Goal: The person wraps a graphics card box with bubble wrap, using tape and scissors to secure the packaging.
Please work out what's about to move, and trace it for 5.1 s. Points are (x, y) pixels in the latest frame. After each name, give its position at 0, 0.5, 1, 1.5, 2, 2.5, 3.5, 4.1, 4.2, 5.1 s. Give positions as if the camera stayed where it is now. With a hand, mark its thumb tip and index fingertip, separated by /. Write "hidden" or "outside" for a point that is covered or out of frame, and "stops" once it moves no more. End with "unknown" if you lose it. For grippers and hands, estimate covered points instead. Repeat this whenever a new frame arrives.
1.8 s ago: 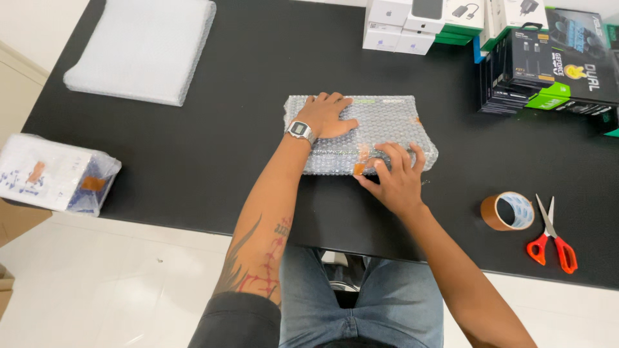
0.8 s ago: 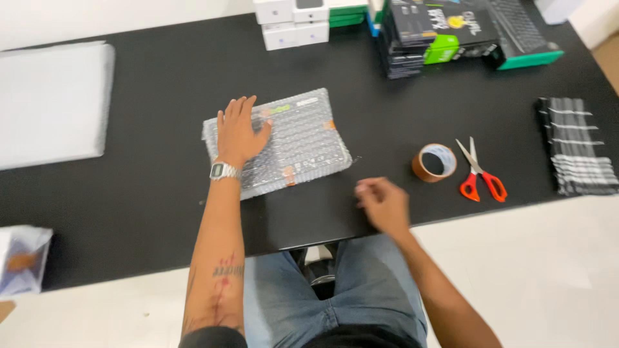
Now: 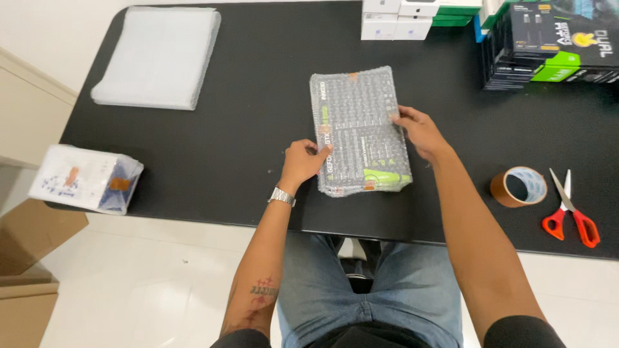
brown packing tape roll: (518, 187) (518, 187) (502, 198) (481, 168) (466, 177) (464, 184) (496, 214) (470, 210) (468, 213) (482, 212)
left hand: (330, 147)/(318, 151) (409, 142)/(399, 127) (508, 188)/(500, 162) (492, 204)/(484, 147) (469, 185)/(473, 154) (464, 167)/(467, 166) (497, 205)/(498, 171) (477, 170)/(477, 179) (477, 176)/(479, 186) (497, 230)/(513, 175)
right hand: (390, 119)/(392, 105) (535, 188)/(568, 188) (513, 200)/(515, 189) (506, 175)/(509, 159) (461, 197)/(460, 190) (460, 202)/(460, 195) (482, 196)/(486, 183) (487, 207)/(484, 177) (494, 196)/(478, 176) (499, 188)/(495, 193)

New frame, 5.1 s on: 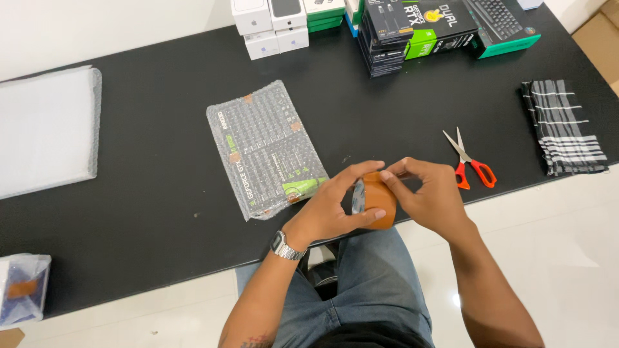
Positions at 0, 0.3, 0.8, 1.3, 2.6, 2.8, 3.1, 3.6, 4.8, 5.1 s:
brown packing tape roll: (374, 201) (373, 202) (377, 207) (378, 208) (339, 200) (335, 200) (332, 203) (331, 208) (421, 161) (412, 158)
red-handled scissors: (466, 159) (466, 159) (466, 159) (466, 159) (409, 193) (397, 194) (385, 191) (387, 192) (457, 164) (456, 165)
short brown tape piece: hidden hidden hidden hidden hidden hidden hidden (353, 169) (444, 138) (444, 142)
left hand: (387, 214)/(386, 161) (379, 206)/(371, 159) (388, 222)/(384, 169) (391, 223)/(391, 175) (348, 212)/(359, 160) (345, 214)/(355, 162) (343, 216)/(353, 166) (345, 219)/(355, 171) (423, 184)/(443, 141) (444, 177)/(448, 140)
right hand: (384, 174)/(383, 179) (380, 174)/(383, 177) (384, 172)/(380, 176) (397, 177)/(391, 174) (416, 233)/(397, 195) (405, 234)/(387, 203) (394, 233)/(380, 203) (394, 228)/(389, 207) (453, 187)/(472, 170) (452, 148)/(449, 130)

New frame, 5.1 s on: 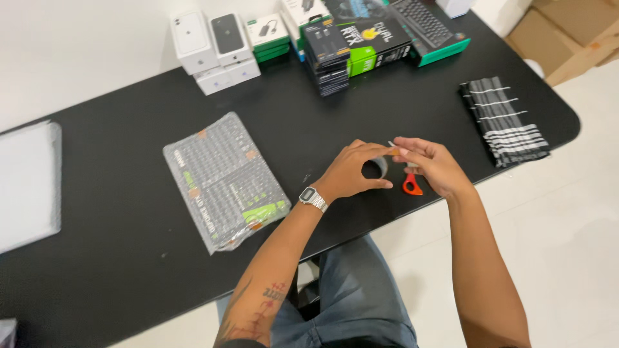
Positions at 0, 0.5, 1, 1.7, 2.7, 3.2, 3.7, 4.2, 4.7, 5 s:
short brown tape piece: (392, 151) (336, 160) (302, 189) (266, 225) (253, 225) (255, 226) stops
left hand: (395, 185)/(395, 149) (338, 193)/(337, 157) (250, 226)/(245, 223) (248, 233)/(245, 231) (251, 226)/(243, 233) (253, 225)/(242, 232) (254, 225)/(243, 234) (254, 224)/(242, 233) (254, 216)/(243, 223) (199, 207)/(195, 202)
right hand: (399, 156)/(397, 139) (341, 163)/(343, 158) (309, 190)/(316, 186) (270, 231)/(274, 229) (257, 231)/(265, 236) (259, 231)/(265, 234) (259, 228)/(267, 230) (270, 227)/(280, 227) (290, 210)/(295, 214) (272, 209)/(286, 185)

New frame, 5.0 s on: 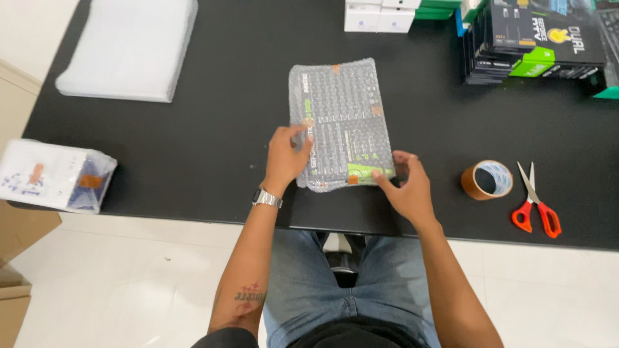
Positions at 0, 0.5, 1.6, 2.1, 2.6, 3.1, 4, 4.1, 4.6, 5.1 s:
bubble-wrapped graphics card box: (340, 124) (345, 129) (352, 147) (350, 142) (355, 148) (357, 153) (361, 145) (362, 143) (368, 142) (368, 142)
brown packing tape roll: (486, 180) (486, 180) (486, 180) (486, 180) (486, 180) (486, 180) (486, 180) (486, 180) (486, 180) (450, 219)
left hand: (308, 137)/(305, 130) (330, 81)/(327, 60) (298, 190)/(281, 181) (300, 190)/(297, 167) (307, 182)/(298, 157) (308, 193)/(282, 152) (291, 139)/(277, 128) (290, 139)/(277, 127) (299, 140)/(280, 114) (466, 258)/(455, 174)
right hand: (379, 172)/(400, 155) (363, 195)/(359, 205) (420, 171)/(434, 165) (400, 179)/(418, 149) (459, 180)/(466, 168) (403, 185)/(419, 144) (441, 126)/(451, 121) (448, 128)/(452, 122) (518, 176)/(531, 187) (480, 212)/(483, 196)

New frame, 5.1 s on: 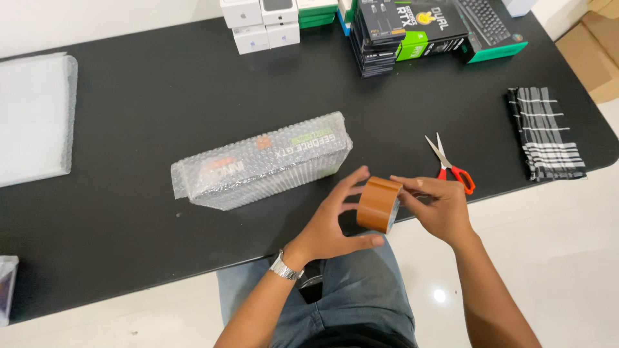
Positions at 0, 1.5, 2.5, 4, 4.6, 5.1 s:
brown packing tape roll: (379, 204) (422, 182) (406, 193) (396, 227) (400, 224) (384, 215)
red-handled scissors: (447, 166) (447, 166) (447, 166) (447, 166) (447, 169) (456, 211)
left hand: (385, 242)/(359, 166) (406, 145)/(410, 146) (434, 181)/(412, 161) (429, 246)/(437, 193) (421, 230)/(428, 182) (393, 223)/(422, 173)
right hand: (397, 192)/(394, 177) (436, 203)/(435, 199) (424, 184)/(428, 187) (439, 187)/(437, 174) (444, 187)/(466, 170) (460, 246)/(448, 209)

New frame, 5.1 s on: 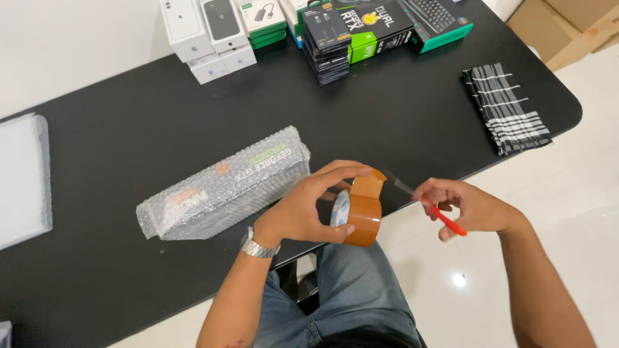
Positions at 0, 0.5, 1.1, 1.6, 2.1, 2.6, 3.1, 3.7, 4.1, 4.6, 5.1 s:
brown packing tape roll: (356, 217) (354, 226) (354, 226) (366, 224) (374, 226) (370, 234) (365, 241) (371, 193) (385, 169) (372, 171) (372, 171)
red-handled scissors: (426, 201) (410, 208) (415, 207) (427, 202) (433, 205) (432, 213) (432, 214) (439, 159) (427, 158) stops
short brown tape piece: hidden hidden hidden (396, 177) (406, 184) (403, 190) (398, 195) (386, 150) (404, 133) (415, 134) (332, 155)
left hand: (352, 227)/(370, 174) (354, 237)/(380, 181) (352, 239)/(381, 181) (366, 237)/(396, 173) (375, 233)/(402, 174) (363, 236)/(399, 190) (359, 243)/(394, 199) (379, 209)/(389, 155) (392, 187)/(400, 138) (404, 171)/(409, 135) (323, 199)/(318, 170)
right hand: (432, 235)/(417, 200) (424, 254)/(408, 214) (424, 248)/(421, 217) (434, 244)/(422, 215) (442, 248)/(427, 215) (441, 268)/(435, 214) (447, 273)/(434, 212) (427, 187)/(452, 166) (419, 186)/(443, 166) (420, 142)/(423, 112) (339, 160)/(340, 154)

